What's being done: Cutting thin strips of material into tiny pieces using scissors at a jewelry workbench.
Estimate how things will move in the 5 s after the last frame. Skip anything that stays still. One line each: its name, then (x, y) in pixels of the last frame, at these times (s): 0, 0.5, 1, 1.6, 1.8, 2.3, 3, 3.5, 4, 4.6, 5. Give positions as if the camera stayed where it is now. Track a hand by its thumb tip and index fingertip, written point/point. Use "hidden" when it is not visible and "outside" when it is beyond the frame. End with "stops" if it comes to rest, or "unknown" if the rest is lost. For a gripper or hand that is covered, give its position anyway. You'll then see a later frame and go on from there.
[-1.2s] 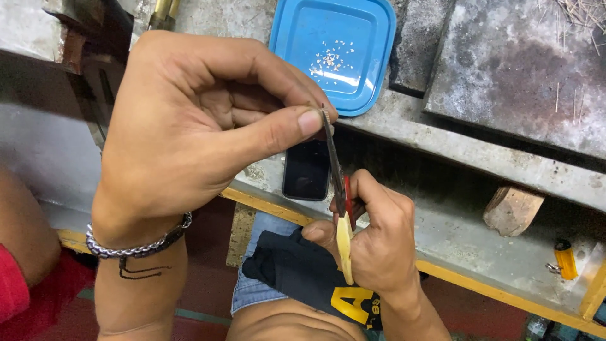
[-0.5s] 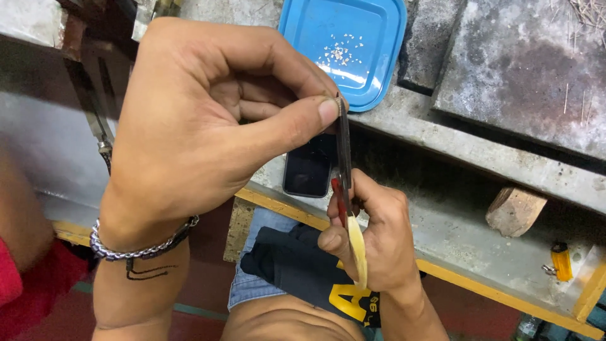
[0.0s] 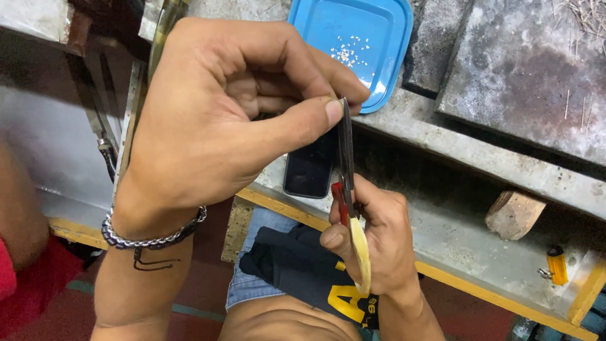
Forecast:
scissors with red and cream handles: (348, 195) (348, 196) (346, 190) (347, 187) (347, 189) (346, 181) (346, 184) (344, 179) (346, 172) (357, 153) (357, 182)
small thin metal strip: (341, 101) (339, 99) (338, 93) (337, 92) (337, 95) (334, 83) (332, 89) (331, 83) (333, 73) (325, 69) (339, 108)
left hand: (341, 108)/(326, 112) (344, 107)/(326, 111) (342, 102)/(326, 107) (342, 100)/(323, 105) (342, 103)/(324, 112) (337, 95)/(320, 98) (341, 101)/(321, 106) (340, 94)/(321, 96) (338, 80)/(321, 84) (338, 83)/(316, 84) (339, 109)/(332, 106)
right hand: (326, 232)/(337, 223) (326, 234)/(340, 230) (320, 227)/(345, 227) (336, 226)/(337, 228) (335, 223)/(337, 229) (329, 215)/(336, 223) (338, 220)/(337, 229) (337, 216)/(335, 226) (340, 208)/(336, 219) (346, 178)/(338, 211) (368, 222)/(331, 217)

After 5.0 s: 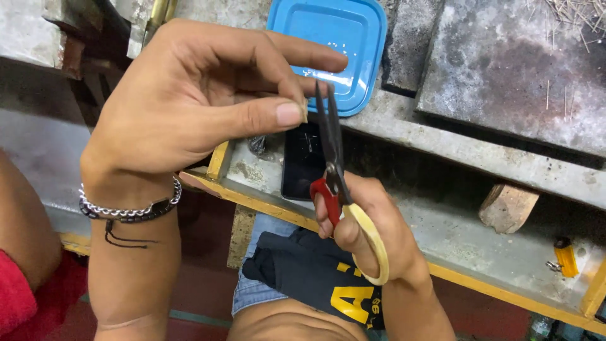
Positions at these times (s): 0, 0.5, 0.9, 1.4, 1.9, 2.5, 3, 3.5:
scissors with red and cream handles: (337, 181) (336, 186) (336, 187) (335, 182) (338, 163) (339, 209) (414, 241) (429, 225)
small thin metal strip: (305, 112) (310, 108) (310, 106) (307, 97) (294, 78) hidden hidden hidden
left hand: (304, 113)/(299, 110) (311, 117)/(304, 111) (313, 114)/(300, 112) (313, 109)/(287, 112) (305, 87)/(291, 88) (297, 147)/(299, 146) (343, 208)/(339, 209) (355, 204)/(355, 205)
right hand: (343, 219)/(318, 217) (329, 224)/(322, 216) (329, 223)/(326, 218) (326, 227)/(332, 222) (324, 187)/(334, 214) (318, 241)/(366, 235) (390, 263)/(427, 265) (421, 252)/(442, 227)

